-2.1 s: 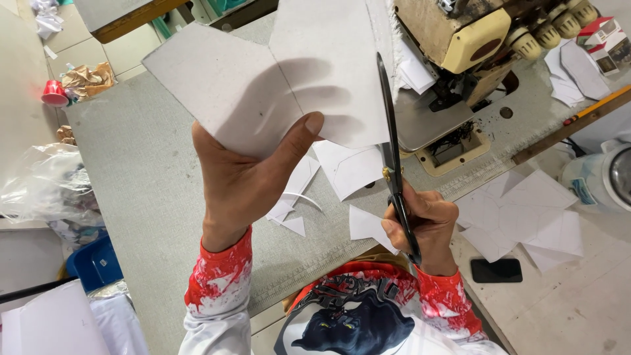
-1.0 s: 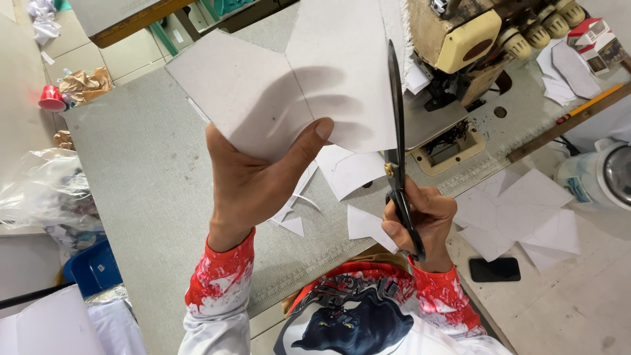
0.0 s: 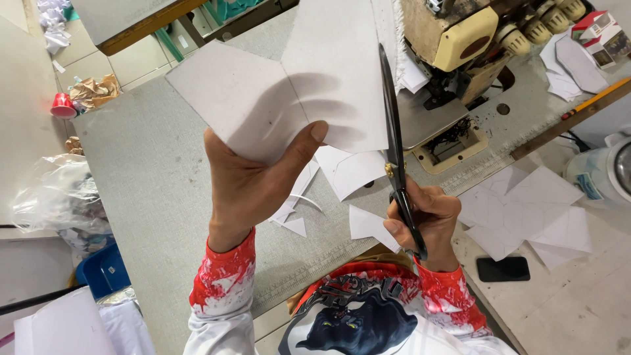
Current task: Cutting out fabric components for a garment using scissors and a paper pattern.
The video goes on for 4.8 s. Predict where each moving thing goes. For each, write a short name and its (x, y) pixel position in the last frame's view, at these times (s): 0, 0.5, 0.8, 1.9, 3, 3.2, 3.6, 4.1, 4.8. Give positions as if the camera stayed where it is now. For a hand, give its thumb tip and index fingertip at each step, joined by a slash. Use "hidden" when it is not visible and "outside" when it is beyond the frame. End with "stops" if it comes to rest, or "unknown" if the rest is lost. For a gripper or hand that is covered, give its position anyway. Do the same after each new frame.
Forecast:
white paper pattern piece: (296, 91) (298, 88) (300, 89) (310, 96) (310, 95) (317, 100) stops
left hand: (320, 129)/(307, 112) (321, 124)/(309, 95) (322, 127)/(313, 106) (326, 134)/(320, 99) (328, 134)/(322, 107) (335, 141)/(329, 106) (335, 141)/(328, 119) (331, 140)/(329, 124) (334, 146)/(326, 106)
right hand: (379, 214)/(403, 176) (380, 215)/(404, 172) (379, 216)/(401, 175) (383, 223)/(409, 172) (388, 224)/(409, 174) (388, 223)/(414, 174) (384, 216)/(410, 175) (382, 217)/(407, 171) (384, 221)/(413, 170)

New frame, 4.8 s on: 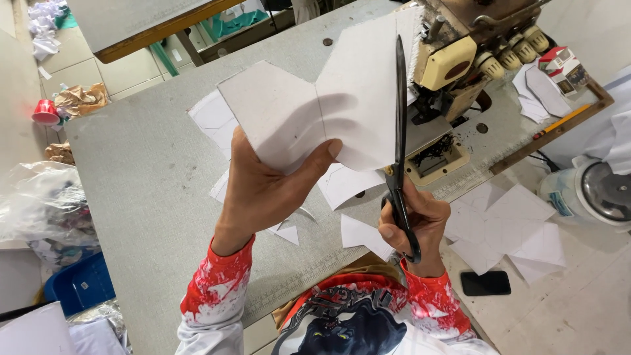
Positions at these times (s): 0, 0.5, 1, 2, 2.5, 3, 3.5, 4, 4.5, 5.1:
white paper pattern piece: (323, 106) (324, 107) (321, 110) (321, 110) (330, 115) (303, 97) (315, 112) (253, 66) (273, 74) (239, 57)
large black tailor's scissors: (396, 171) (395, 172) (392, 172) (393, 171) (400, 168) (401, 158) (434, 106) (392, 207) (371, 198) (367, 191)
left hand: (337, 146)/(329, 111) (338, 146)/(330, 106) (336, 146)/(331, 114) (336, 150)/(328, 116) (341, 154)/(336, 128) (320, 142)/(296, 103) (279, 127)/(289, 115) (229, 86)/(104, 50) (271, 113)/(240, 79) (254, 105)/(201, 53)
right hand: (376, 227)/(403, 178) (376, 222)/(402, 177) (374, 222)/(399, 182) (376, 223)/(402, 177) (380, 229)/(407, 176) (381, 217)/(409, 164) (397, 177)/(444, 126) (404, 267)/(402, 206) (385, 266)/(378, 198) (380, 254)/(379, 195)

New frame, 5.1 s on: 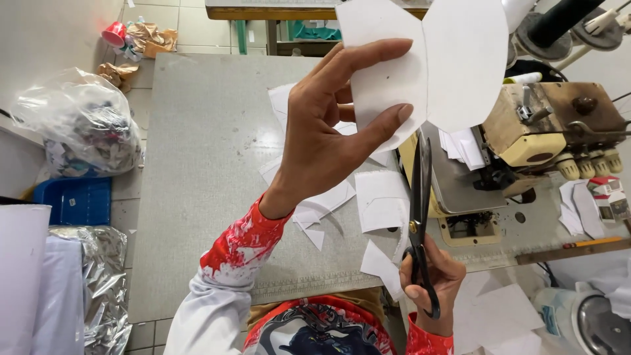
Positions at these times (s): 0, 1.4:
white paper pattern piece: (426, 67) (459, 109)
left hand: (408, 110)/(398, 51) (436, 145)/(448, 94)

